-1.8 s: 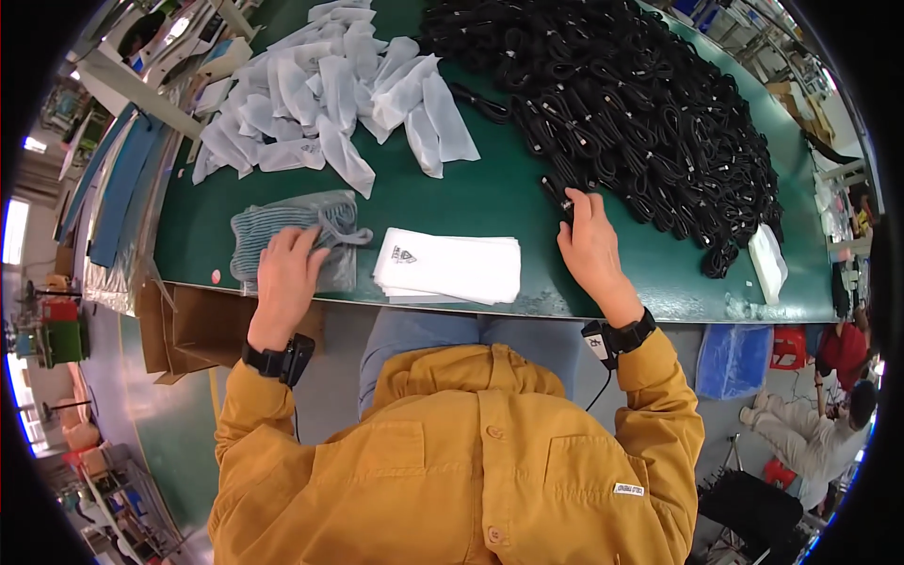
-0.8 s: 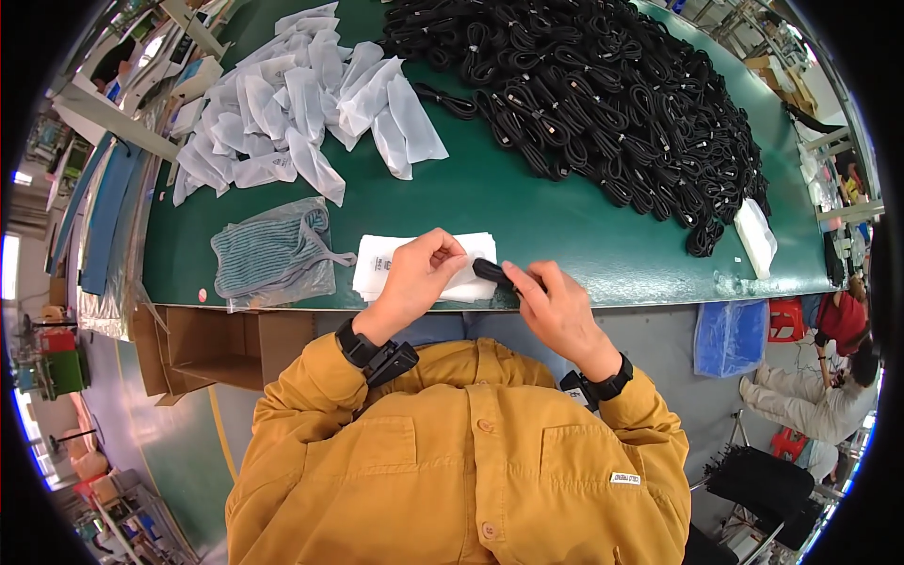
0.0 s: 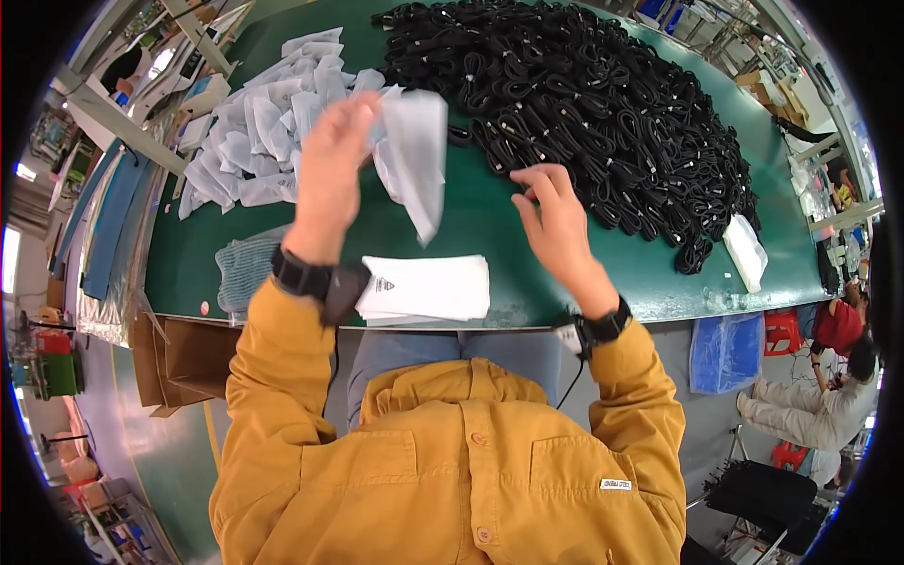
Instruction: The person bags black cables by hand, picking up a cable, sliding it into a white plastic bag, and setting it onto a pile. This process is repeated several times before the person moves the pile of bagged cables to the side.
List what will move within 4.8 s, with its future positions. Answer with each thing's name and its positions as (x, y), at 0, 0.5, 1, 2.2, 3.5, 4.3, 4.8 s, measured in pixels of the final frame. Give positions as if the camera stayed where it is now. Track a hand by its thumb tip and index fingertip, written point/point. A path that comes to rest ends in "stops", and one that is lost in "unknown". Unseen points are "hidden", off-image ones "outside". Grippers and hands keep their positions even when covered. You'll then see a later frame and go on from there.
white plastic bag: (420, 158) (400, 145) (400, 145) (400, 145) hidden hidden hidden
coiled black cable: hidden (530, 210) (508, 292) (492, 234) hidden hidden hidden
white plastic bag: (427, 285) (418, 287) (422, 288) (463, 251) (367, 151) (367, 151) hidden
coiled black cable: hidden hidden hidden hidden (494, 297) (442, 202) hidden
white plastic bag: hidden hidden hidden (431, 290) (421, 287) (439, 226) (423, 222)
left hand: (387, 135)/(397, 131) (469, 297)/(465, 290) (457, 281)/(456, 279) (465, 236)/(463, 230) (454, 281)/(451, 275) (428, 181)/(442, 185) (409, 168)/(428, 172)
right hand: (520, 201)/(518, 174) (530, 229)/(537, 213) (530, 307)/(521, 282) (504, 256)/(502, 228) (520, 317)/(513, 303) (461, 231)/(455, 195) (452, 206)/(452, 191)

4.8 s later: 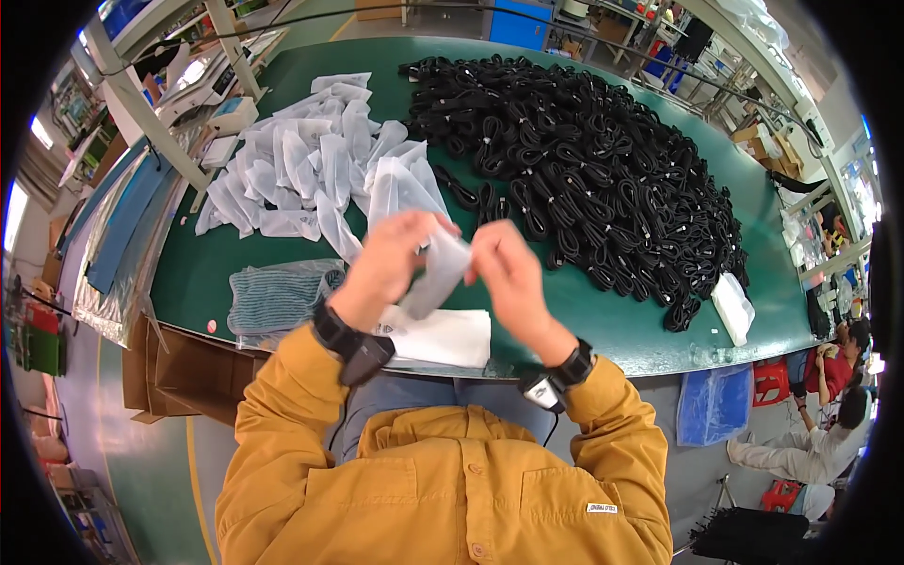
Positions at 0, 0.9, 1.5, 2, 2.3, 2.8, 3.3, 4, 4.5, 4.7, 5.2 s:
white plastic bag: (436, 273) (357, 190) (357, 190) (357, 190) (357, 190) (357, 190) (357, 190) (357, 190) (357, 190) (357, 190) hidden
coiled black cable: hidden (520, 315) (495, 344) (504, 349) (496, 340) hidden hidden hidden hidden hidden hidden
white plastic bag: (435, 336) (426, 334) (426, 334) (435, 320) (455, 326) (421, 221) (369, 237) (369, 237) (369, 237) (369, 237) hidden
coiled black cable: hidden hidden hidden hidden hidden hidden (563, 253) (502, 358) (493, 331) hidden hidden
white plastic bag: hidden hidden hidden hidden hidden (429, 334) (426, 335) (427, 334) (448, 324) (445, 265) (386, 190)
left hand: (430, 221)/(446, 227) (470, 346)/(466, 338) (453, 333)/(452, 331) (466, 345)/(465, 340) (470, 332)/(471, 326) (373, 158)/(377, 159) (466, 343)/(462, 337) (467, 338)/(467, 334) (477, 321)/(473, 315) (420, 228)/(439, 236) (371, 166)/(359, 155)
right hand: (467, 261)/(468, 248) (515, 326)/(517, 314) (508, 355)/(505, 334) (506, 354)/(499, 344) (493, 342)/(494, 330) (548, 240)/(552, 227) (570, 255)/(583, 256) (519, 367)/(527, 364) (492, 343)/(494, 324) (509, 286)/(517, 265) (573, 254)/(579, 242)

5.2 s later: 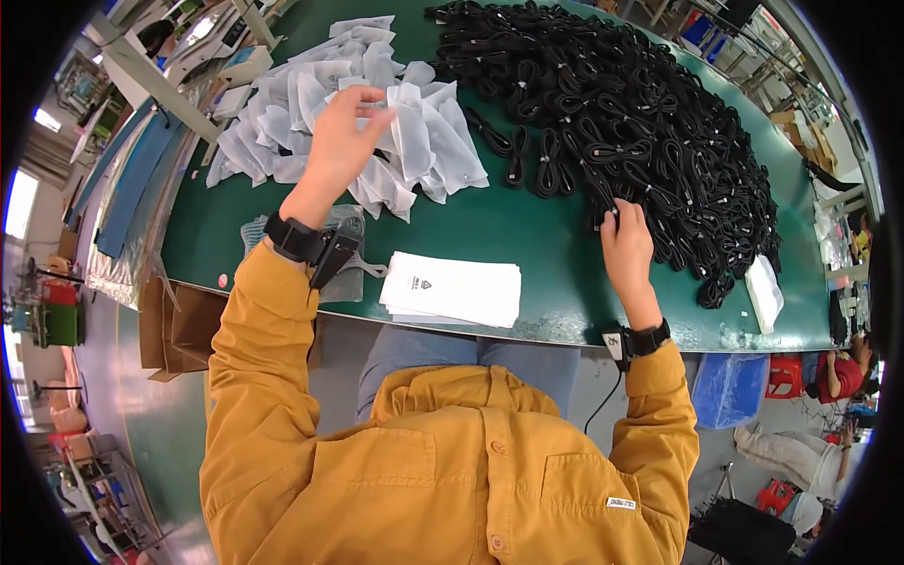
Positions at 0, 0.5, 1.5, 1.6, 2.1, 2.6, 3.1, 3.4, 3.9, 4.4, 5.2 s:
white plastic bag: (408, 133) (403, 115) hidden hidden hidden hidden hidden hidden hidden hidden hidden
coiled black cable: (602, 202) (579, 219) (550, 162) (562, 171) (558, 283) (532, 305) (541, 298) (517, 254) hidden hidden hidden
white plastic bag: (452, 288) (452, 288) (452, 288) (452, 288) (450, 289) (453, 287) (471, 273) (511, 256) (428, 131) stops
coiled black cable: hidden hidden hidden hidden hidden hidden hidden hidden (596, 232) (562, 278) (535, 300)
white plastic bag: hidden hidden hidden hidden hidden hidden hidden (467, 291) (467, 291) (452, 290) (447, 289)
left hand: (392, 108)/(378, 97) (388, 85)/(375, 70) (415, 175)/(429, 137) (465, 261)/(476, 240) (496, 304)/(491, 298) (488, 293)/(486, 289) (504, 292)/(506, 286) (497, 215)/(500, 218) (493, 289)/(498, 270) (493, 303)/(489, 297) (485, 295)/(485, 292)
right hand: (609, 214)/(616, 202) (579, 233)/(587, 220) (561, 185)/(561, 170) (564, 186)/(568, 168) (553, 295)/(563, 258) (542, 318)/(535, 290) (530, 302)/(530, 288) (545, 270)/(556, 247) (594, 255)/(602, 242) (567, 290)/(573, 266) (539, 314)/(544, 288)

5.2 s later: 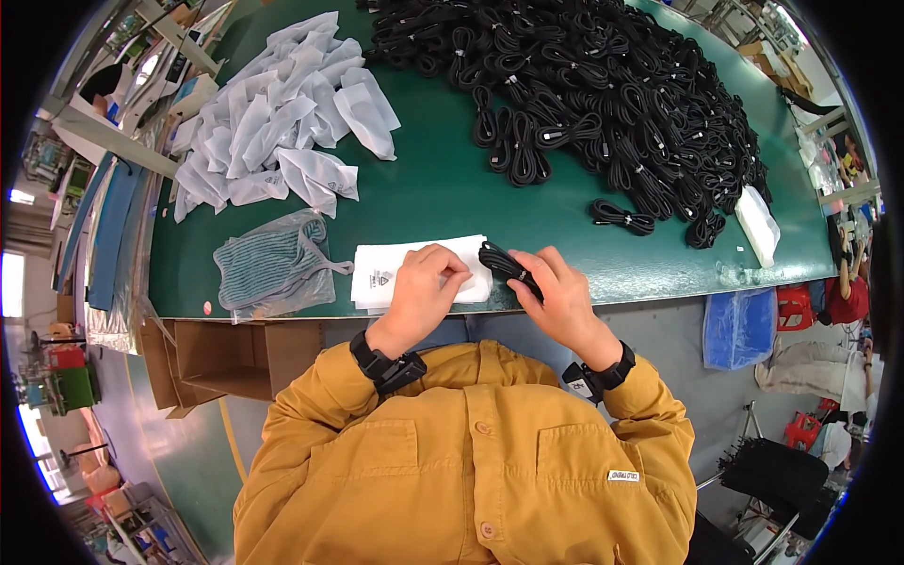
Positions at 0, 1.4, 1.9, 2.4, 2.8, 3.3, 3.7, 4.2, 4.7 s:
white plastic bag: (421, 273) (424, 130) stops
coiled black cable: (621, 218) (622, 216) (572, 247) (499, 283) hidden hidden hidden hidden hidden
white plastic bag: hidden (428, 270) (422, 272) (418, 271) (467, 252) (385, 121) (361, 126) stops
coiled black cable: hidden hidden hidden hidden hidden hidden (534, 173) (509, 227) (505, 257)
white plastic bag: hidden hidden hidden hidden hidden (449, 273) (449, 273) (423, 279) (418, 273)
left hand: (460, 272)/(458, 269) (419, 207)/(418, 179) (472, 279)/(464, 272) (459, 270)/(456, 266) (471, 263)/(470, 257) (336, 83)/(350, 77) (428, 256)/(433, 242) (433, 271)/(431, 270) (454, 263)/(449, 260)
right hand: (517, 282)/(516, 254) (609, 225)/(615, 217) (576, 261)/(585, 248) (516, 289)/(514, 272) (489, 272)/(483, 249) (497, 173)/(505, 150) (527, 208)/(534, 195) (522, 219)/(511, 217) (521, 275)/(516, 246)

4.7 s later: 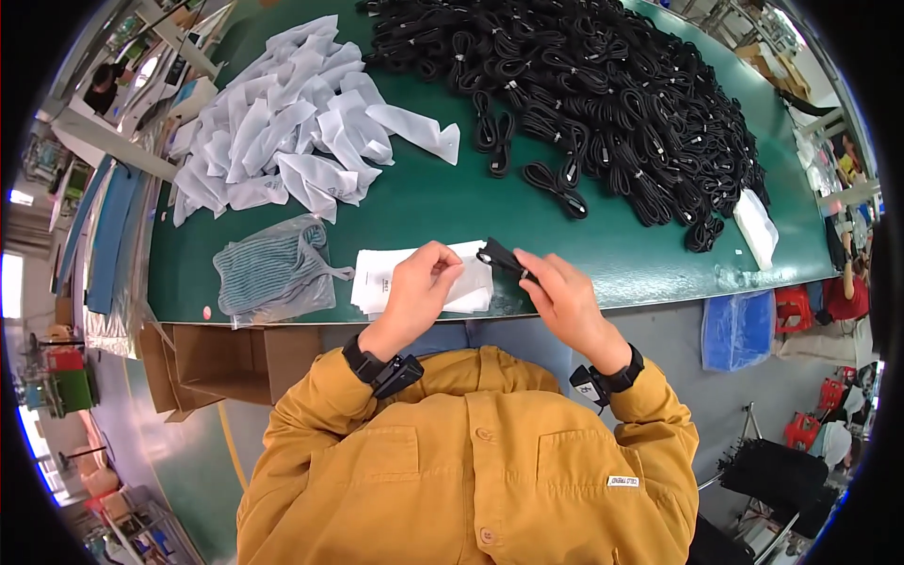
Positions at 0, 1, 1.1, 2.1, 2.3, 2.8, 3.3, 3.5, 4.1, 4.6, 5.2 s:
white plastic bag: (421, 277) (432, 147) (402, 118) (398, 127) stops
coiled black cable: (555, 189) (558, 183) (567, 180) (512, 273) (512, 273) (514, 276) (508, 277) (499, 280) (510, 295) (506, 290) (492, 271)
white plastic bag: hidden (425, 277) (425, 277) (423, 276) (422, 279) (421, 285) (420, 286) (419, 289) (421, 294) (425, 238) (426, 260)
left hand: (456, 267)/(452, 264) (380, 99)/(400, 103) (357, 84)/(368, 82) (467, 275)/(462, 273) (467, 276)/(462, 274) (468, 285)/(463, 281) (459, 281)/(456, 275) (453, 279)/(451, 270) (459, 295)/(465, 289) (449, 285)/(451, 278) (463, 263)/(460, 256)
right hand: (524, 280)/(519, 251) (555, 205)/(557, 178) (562, 208)/(566, 180) (515, 285)/(511, 245) (514, 291)/(507, 251) (519, 289)/(509, 254) (514, 292)/(503, 256) (512, 292)/(494, 268) (513, 273)/(497, 290) (512, 275)/(507, 291) (493, 285)/(490, 256)

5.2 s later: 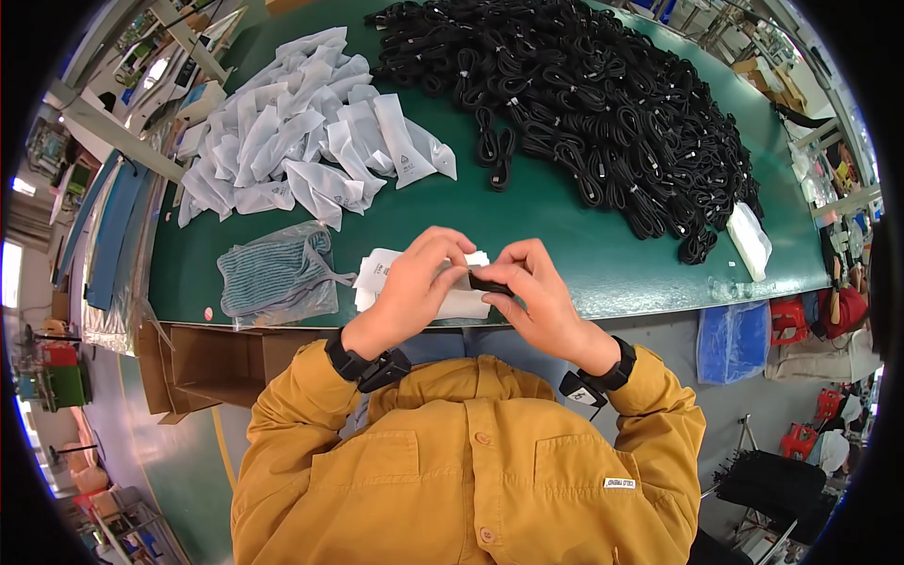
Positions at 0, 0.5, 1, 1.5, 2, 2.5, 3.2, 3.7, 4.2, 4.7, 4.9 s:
white plastic bag: (427, 268) (406, 161) hidden hidden hidden hidden hidden hidden hidden hidden hidden
coiled black cable: hidden hidden (497, 160) (488, 172) (518, 191) (525, 198) (534, 212) (524, 246) (503, 292) (507, 278) (508, 257)
white plastic bag: hidden (431, 283) (431, 283) (431, 283) (431, 283) (431, 283) (431, 283) (422, 289) (423, 286) (431, 268) (435, 247)
pile of bagged cables: (288, 134) (288, 134) (311, 122) (310, 115) (290, 130) stops
left hand: (461, 274)/(458, 266) (372, 107)/(389, 108) (318, 103)/(318, 97) (357, 170)/(382, 144) (304, 214)/(307, 183) (309, 263)/(304, 252) (371, 266)/(372, 261) (473, 296)/(468, 288) (461, 284)/(461, 279) (465, 276)/(465, 270) (463, 260)/(461, 257)
right hand: (490, 295)/(487, 266) (479, 211)/(477, 172) (494, 207)/(500, 190) (492, 206)/(502, 189) (523, 223)/(531, 208) (536, 226)/(539, 211) (548, 223)/(545, 209) (527, 256)/(525, 223) (517, 301)/(499, 274) (511, 281)/(504, 270) (515, 265)/(507, 248)

